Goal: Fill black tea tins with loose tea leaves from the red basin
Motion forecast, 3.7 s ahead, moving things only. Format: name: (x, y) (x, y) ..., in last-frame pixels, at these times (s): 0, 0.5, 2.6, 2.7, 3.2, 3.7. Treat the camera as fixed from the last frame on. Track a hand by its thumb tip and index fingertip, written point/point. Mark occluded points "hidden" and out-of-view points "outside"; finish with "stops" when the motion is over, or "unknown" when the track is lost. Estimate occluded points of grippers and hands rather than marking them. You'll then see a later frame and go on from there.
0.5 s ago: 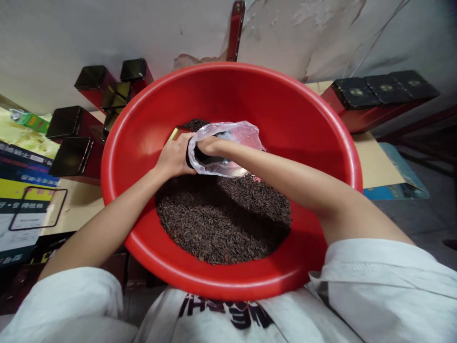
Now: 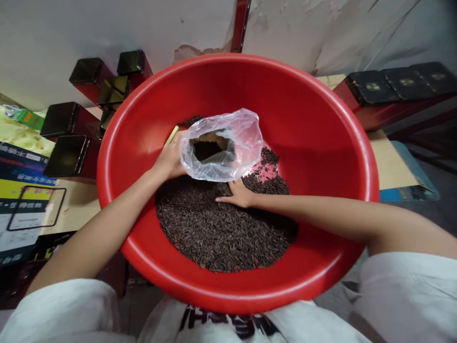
red and black tea tin: (197, 153) (201, 154) (196, 144) (199, 147) stops
clear plastic liner bag: (228, 152) (226, 158) (215, 131) (218, 139) (212, 139) (211, 136)
handful of tea leaves: hidden hidden hidden hidden (210, 207) (212, 159)
right hand: (213, 205)/(219, 180) (213, 218)/(210, 196) (191, 192)/(182, 166) (190, 201)/(181, 178) (209, 225)/(211, 215) (200, 182)/(195, 176)

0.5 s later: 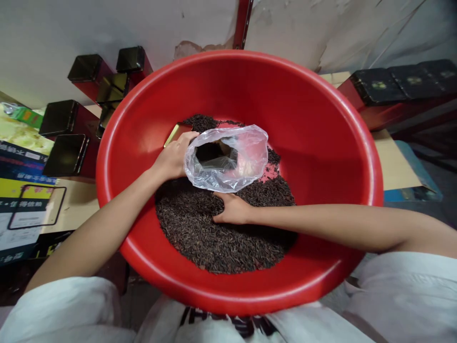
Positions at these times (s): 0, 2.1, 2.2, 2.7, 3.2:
red and black tea tin: (201, 153) (197, 143) (200, 146) stops
clear plastic liner bag: (227, 157) (216, 129) (219, 138) (213, 138) (212, 135)
handful of tea leaves: hidden hidden hidden (211, 207) (213, 160)
left hand: (199, 166)/(202, 136) (193, 162)/(189, 131) (195, 163)/(191, 133) (189, 162)/(189, 138) (193, 161)/(193, 132)
right hand: (214, 218)/(210, 195) (191, 191)/(182, 165) (190, 200)/(181, 177) (210, 225)/(211, 216) (200, 183)/(196, 177)

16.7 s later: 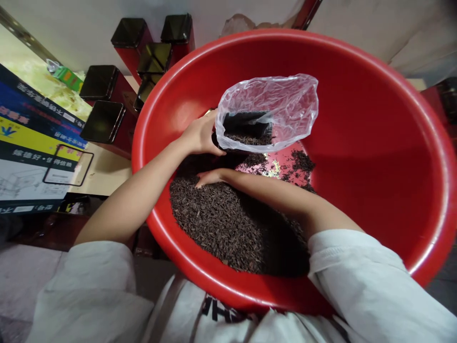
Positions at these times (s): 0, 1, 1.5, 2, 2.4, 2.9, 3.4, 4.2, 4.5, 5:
clear plastic liner bag: (266, 112) (250, 110) (248, 127) (247, 124) (250, 118) (252, 119) (252, 118) (253, 114) (254, 120) (260, 117)
handful of tea leaves: hidden (314, 125) (266, 79) (259, 96) (250, 111) hidden hidden hidden hidden hidden
right hand: (194, 190)/(193, 187) (281, 152)/(281, 135) (248, 112)/(259, 90) (250, 123)/(251, 107) (244, 131)/(246, 117) (241, 134)/(233, 120) (233, 114)/(248, 124) (246, 133)/(244, 137) (272, 112)/(287, 94) (284, 134)/(292, 152)

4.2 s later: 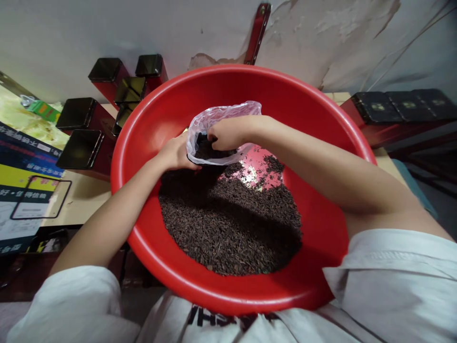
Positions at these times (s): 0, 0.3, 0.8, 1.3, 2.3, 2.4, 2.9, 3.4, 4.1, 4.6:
clear plastic liner bag: (221, 131) (223, 136) (225, 134) (230, 130) (233, 154) (231, 154) (216, 155) (230, 139) (223, 135) (226, 128)
handful of tea leaves: hidden hidden hidden hidden (218, 206) (217, 210) (250, 149) (217, 140) hidden hidden
left hand: (202, 168)/(201, 135) (202, 168)/(204, 135) (200, 168)/(202, 134) (204, 169)/(205, 135) (206, 167)/(209, 141) (205, 167)/(209, 141) (208, 168)/(211, 139) (205, 169)/(208, 138) (206, 167)/(206, 135) (203, 167)/(201, 134)
right hand: (217, 147)/(216, 151) (229, 131)/(239, 116) (244, 147)/(253, 160) (230, 190)/(238, 189) (212, 223)/(210, 209) (212, 232)/(210, 215) (220, 165)/(223, 155) (218, 158)/(219, 143) (223, 149)/(210, 139) (260, 161)/(266, 156)

